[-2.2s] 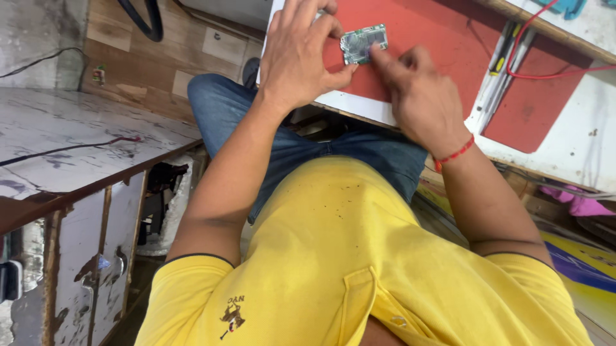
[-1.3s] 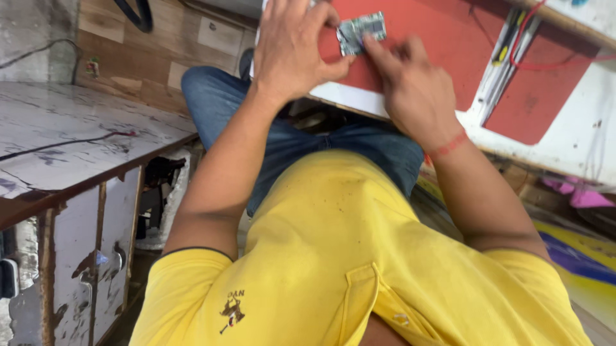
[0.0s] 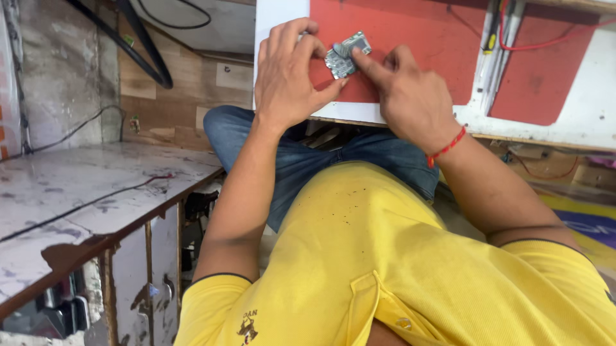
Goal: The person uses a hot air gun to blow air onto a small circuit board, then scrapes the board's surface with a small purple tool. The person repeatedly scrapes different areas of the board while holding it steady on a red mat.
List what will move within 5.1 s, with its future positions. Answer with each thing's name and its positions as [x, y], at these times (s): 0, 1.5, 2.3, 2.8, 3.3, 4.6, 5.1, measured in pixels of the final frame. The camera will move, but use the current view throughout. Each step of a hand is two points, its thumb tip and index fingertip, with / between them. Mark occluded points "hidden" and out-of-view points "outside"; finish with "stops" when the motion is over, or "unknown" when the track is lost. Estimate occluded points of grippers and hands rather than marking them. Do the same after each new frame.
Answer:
purple toothbrush: [350, 54] [369, 41] [360, 62] [344, 71] [342, 69] [353, 54] [348, 65]
right hand: [388, 74]/[362, 46] [395, 77]/[371, 45] [400, 82]/[370, 53] [384, 90]/[356, 62] [377, 86]/[352, 56] [382, 74]/[359, 50] [380, 81]/[356, 58]

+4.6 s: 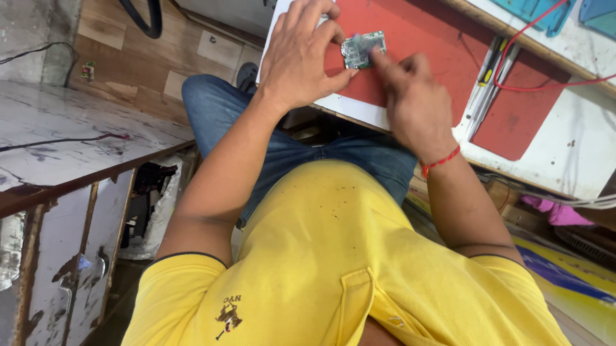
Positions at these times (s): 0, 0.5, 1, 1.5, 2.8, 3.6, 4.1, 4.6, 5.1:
purple toothbrush: [372, 52] [364, 61] [358, 64] [356, 62] [369, 65] [384, 42] [389, 36] [369, 61] [258, 333]
right hand: [393, 78]/[378, 49] [390, 85]/[374, 56] [390, 89]/[371, 59] [384, 85]/[368, 56] [387, 97]/[376, 66] [397, 81]/[387, 47] [402, 74]/[392, 41] [384, 92]/[368, 60] [294, 290]/[262, 315]

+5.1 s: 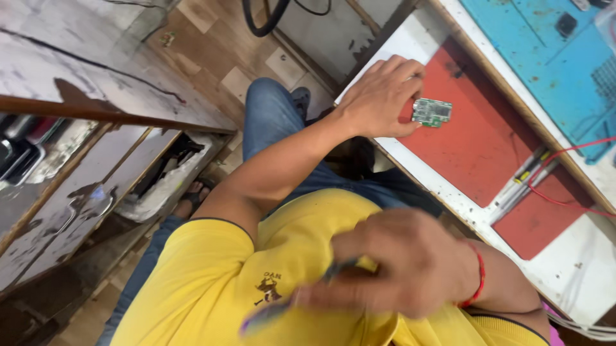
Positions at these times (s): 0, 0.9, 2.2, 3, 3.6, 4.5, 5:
purple toothbrush: [298, 296] [455, 116] [448, 111] [427, 117] [450, 110] [445, 107] [458, 115]
left hand: [414, 127]/[411, 100] [416, 123]/[415, 96] [415, 124]/[418, 97] [417, 122]/[422, 93] [415, 125]/[417, 98] stops
right hand: [338, 274]/[314, 279] [452, 157]/[449, 124] [449, 152]/[446, 118] [445, 149]/[440, 116] [458, 148]/[457, 115] [453, 155]/[450, 116] [460, 155]/[459, 119]

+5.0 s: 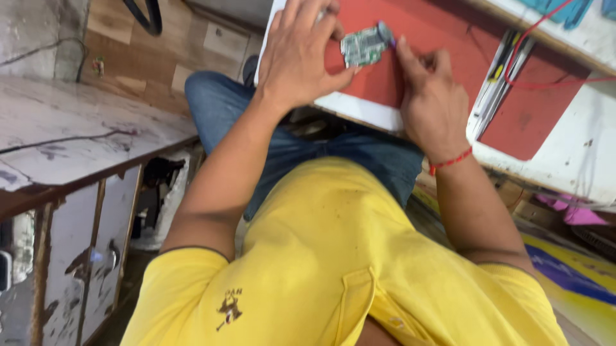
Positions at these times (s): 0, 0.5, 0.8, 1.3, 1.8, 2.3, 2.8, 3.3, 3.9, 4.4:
purple toothbrush: [391, 40] [385, 40] [381, 41] [382, 42] [380, 41] [386, 38] [386, 36] [378, 39] [369, 64] [360, 61]
right hand: [410, 85]/[393, 45] [403, 81]/[388, 45] [401, 76]/[389, 42] [401, 77]/[392, 40] [399, 81]/[387, 43] [403, 74]/[391, 40] [403, 72]/[392, 39] [401, 76]/[385, 43] [395, 93]/[375, 63] [386, 88]/[365, 59]

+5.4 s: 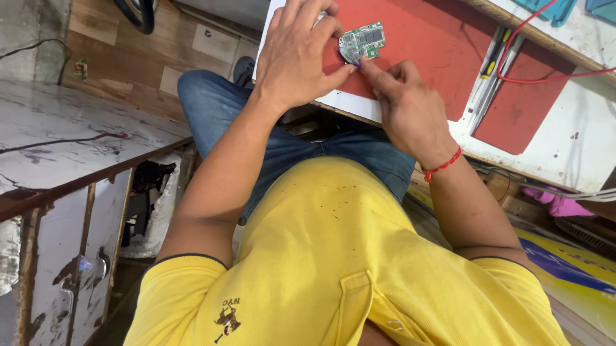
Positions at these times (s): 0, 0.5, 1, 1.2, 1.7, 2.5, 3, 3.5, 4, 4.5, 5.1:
purple toothbrush: [357, 60] [357, 56] [377, 42] [384, 30] [384, 36] [392, 37] [388, 34] [384, 30] [392, 28] [373, 39] [384, 36]
right hand: [386, 89]/[366, 59] [388, 87]/[368, 55] [398, 79]/[379, 44] [400, 67]/[390, 34] [404, 72]/[391, 38] [406, 71]/[396, 39] [404, 68]/[394, 35] [399, 67]/[390, 32] [406, 64]/[395, 31] [392, 73]/[378, 42] [400, 68]/[389, 36]

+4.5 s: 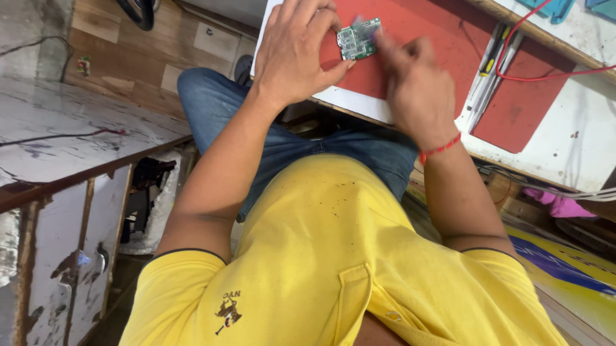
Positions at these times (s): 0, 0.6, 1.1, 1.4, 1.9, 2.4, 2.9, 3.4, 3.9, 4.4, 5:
purple toothbrush: [371, 36] [382, 32] [380, 30] [371, 32] [380, 30] [369, 38] [359, 48] [355, 55] [353, 59] [360, 51] [378, 36]
right hand: [390, 69]/[376, 38] [398, 64]/[387, 32] [396, 61]/[385, 32] [392, 67]/[376, 34] [395, 65]/[385, 34] [397, 72]/[375, 42] [384, 78]/[366, 48] [381, 79]/[358, 51] [382, 89]/[360, 59] [391, 83]/[366, 51] [402, 67]/[384, 36]

